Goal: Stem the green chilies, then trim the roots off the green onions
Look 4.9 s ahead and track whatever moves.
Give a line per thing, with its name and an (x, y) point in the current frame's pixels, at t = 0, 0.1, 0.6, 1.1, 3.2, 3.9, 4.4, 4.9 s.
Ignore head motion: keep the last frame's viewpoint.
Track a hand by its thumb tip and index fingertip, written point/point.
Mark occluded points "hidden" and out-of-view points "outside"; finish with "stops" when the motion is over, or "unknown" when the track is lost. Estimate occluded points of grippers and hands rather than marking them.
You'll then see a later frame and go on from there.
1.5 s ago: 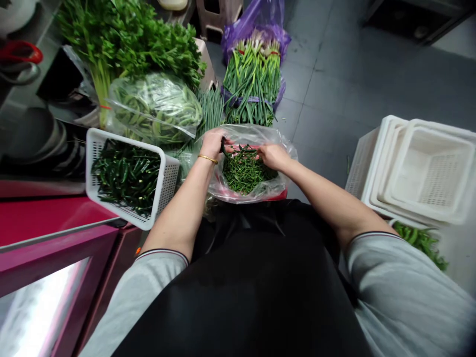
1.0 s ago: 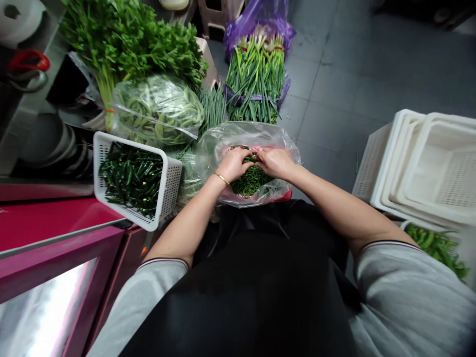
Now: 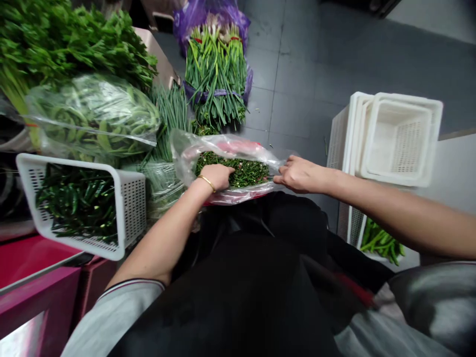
clear plastic bag of chili stems: (232, 170) (230, 167) (225, 175) (215, 172) (220, 167) stops
handful of dark green chilies: hidden hidden hidden hidden hidden (177, 165) (191, 155) (173, 179)
left hand: (227, 181)/(235, 171) (211, 176)/(219, 166) (193, 182)/(191, 160) (171, 177)/(161, 144) unknown
right hand: (281, 181)/(279, 184) (282, 177)/(279, 180) (220, 188)/(207, 172) (240, 166)/(239, 162) (222, 175)/(219, 170) (211, 156)/(211, 159) (209, 155)/(215, 154) (229, 173)/(227, 172)

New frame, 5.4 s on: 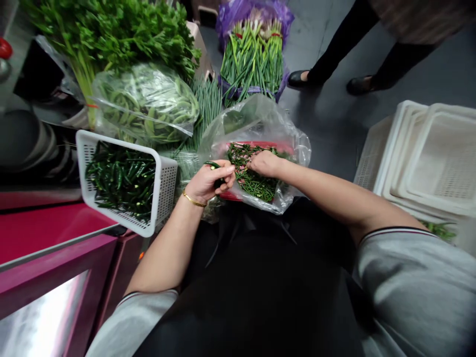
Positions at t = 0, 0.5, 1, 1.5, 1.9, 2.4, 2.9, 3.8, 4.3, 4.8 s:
handful of dark green chilies: (218, 175) hidden hidden hidden hidden hidden hidden (221, 257) (113, 236) hidden
left hand: (236, 169)/(226, 179) (229, 198)/(229, 195) (233, 199)/(232, 195) (234, 193)/(232, 195) (235, 190)/(228, 192) (229, 181)/(229, 181) (240, 184)/(238, 188) (245, 260)/(231, 246) (127, 220)/(134, 221) (118, 190)/(104, 195)
right hand: (254, 166)/(254, 168) (253, 177)/(255, 172) (247, 173)/(244, 169) (246, 178)/(243, 173) (249, 171)/(247, 172) (260, 165)/(260, 164) (258, 171)/(256, 168) (253, 250)/(254, 245) (248, 216)/(249, 213) (247, 201)/(246, 199)

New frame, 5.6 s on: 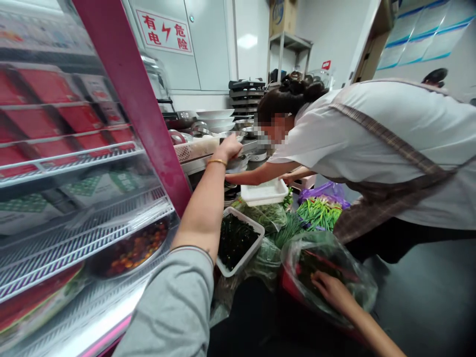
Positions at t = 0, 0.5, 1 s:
clear plastic bag of chili stems: (329, 276) (329, 276) (317, 273)
left hand: (241, 151)/(240, 141) (267, 180)/(267, 167) unknown
right hand: (314, 279)/(314, 285) (321, 271)/(319, 275) (338, 277)/(342, 260)

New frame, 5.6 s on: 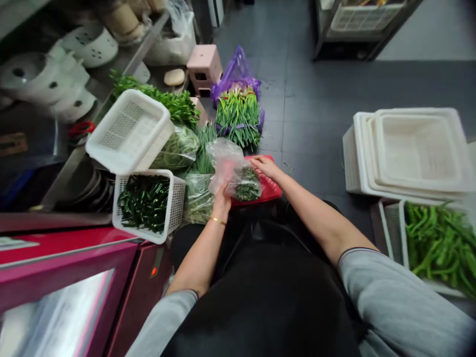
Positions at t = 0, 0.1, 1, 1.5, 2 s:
clear plastic bag of chili stems: (237, 174) (238, 175) (250, 161) (244, 173) (241, 173)
left hand: (229, 177)/(229, 173) (224, 185)/(223, 173) (241, 174)/(239, 177) (233, 168)/(233, 168) (206, 175)/(208, 171)
right hand: (249, 161)/(250, 163) (246, 166)/(247, 166) (246, 114)/(248, 121) (244, 160)/(242, 150) (278, 147)/(272, 146)

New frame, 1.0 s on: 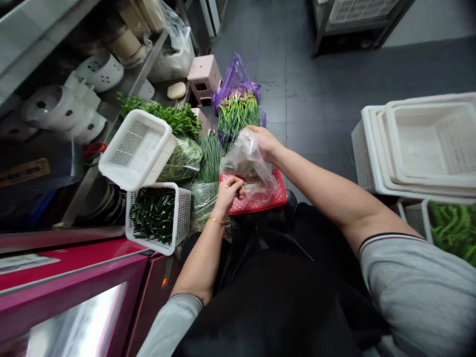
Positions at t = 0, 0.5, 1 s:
clear plastic bag of chili stems: (249, 171) (245, 181) (242, 182)
left hand: (242, 183)/(240, 187) (233, 178)/(234, 178) (208, 186)/(210, 181)
right hand: (241, 125)/(244, 131) (243, 170)/(241, 159) (277, 152)/(272, 152)

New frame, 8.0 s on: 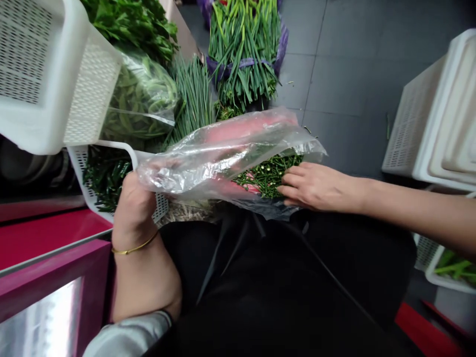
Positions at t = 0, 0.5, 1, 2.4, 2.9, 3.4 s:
clear plastic bag of chili stems: (242, 164) (245, 168) (217, 140) hidden (173, 308) (74, 316)
left hand: (164, 165)/(177, 163) (143, 159)/(176, 161) (123, 146)/(153, 145) unknown
right hand: (276, 192)/(278, 192) (257, 171)/(249, 156) (286, 172)/(289, 172) (106, 161)/(104, 150) unknown

